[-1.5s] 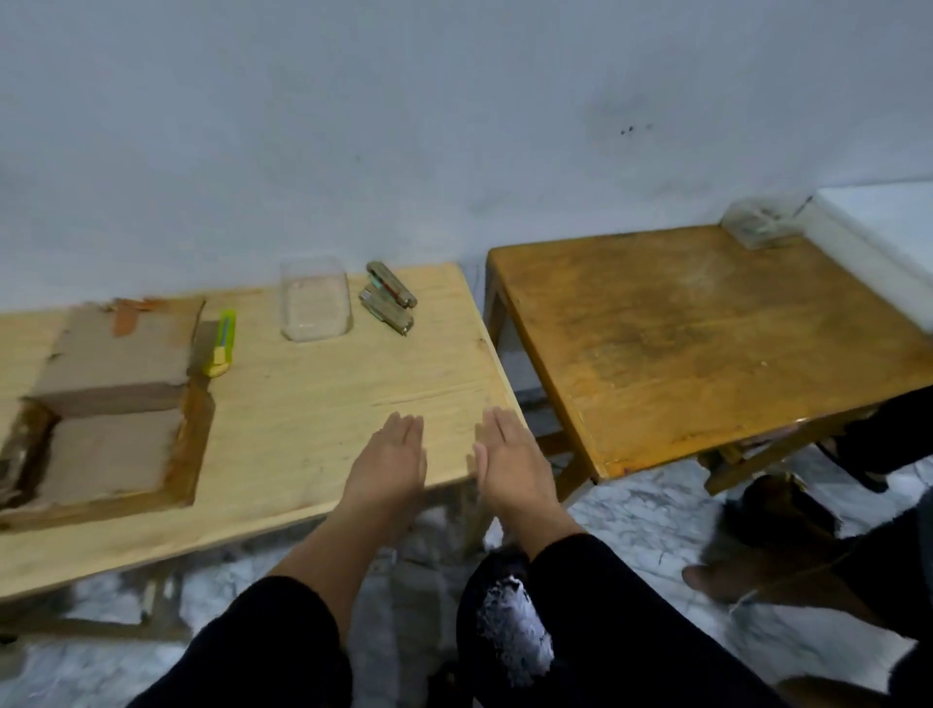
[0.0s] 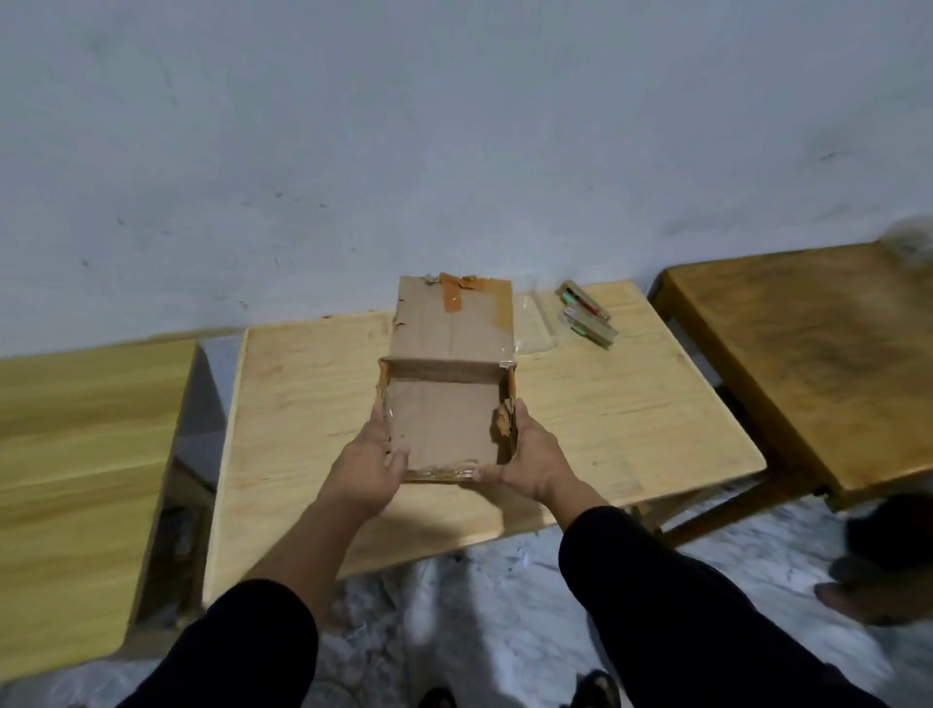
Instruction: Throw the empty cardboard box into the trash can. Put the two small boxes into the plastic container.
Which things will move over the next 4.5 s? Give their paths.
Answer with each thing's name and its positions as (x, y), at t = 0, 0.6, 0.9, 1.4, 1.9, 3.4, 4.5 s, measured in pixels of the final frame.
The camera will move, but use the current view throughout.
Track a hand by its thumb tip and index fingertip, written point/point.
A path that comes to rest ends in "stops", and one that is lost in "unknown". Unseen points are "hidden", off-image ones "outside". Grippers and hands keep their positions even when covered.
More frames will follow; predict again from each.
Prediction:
open brown cardboard box: (449, 382) outside outside outside outside hidden hidden
pair of small boxes: (586, 314) (586, 314) (586, 314) (586, 314) (586, 314) (586, 314) (571, 287)
left hand: (406, 443)/(375, 396) (790, 495)/(783, 420) (873, 590)/(866, 524) (821, 580)/(817, 551) (928, 458)/(917, 432) (540, 321)/(507, 297) (538, 328)/(499, 297)
right hand: (468, 472)/(519, 394) (845, 572)/outside (920, 680)/outside (912, 638)/outside outside (595, 328)/(618, 284) (568, 299)/(591, 273)

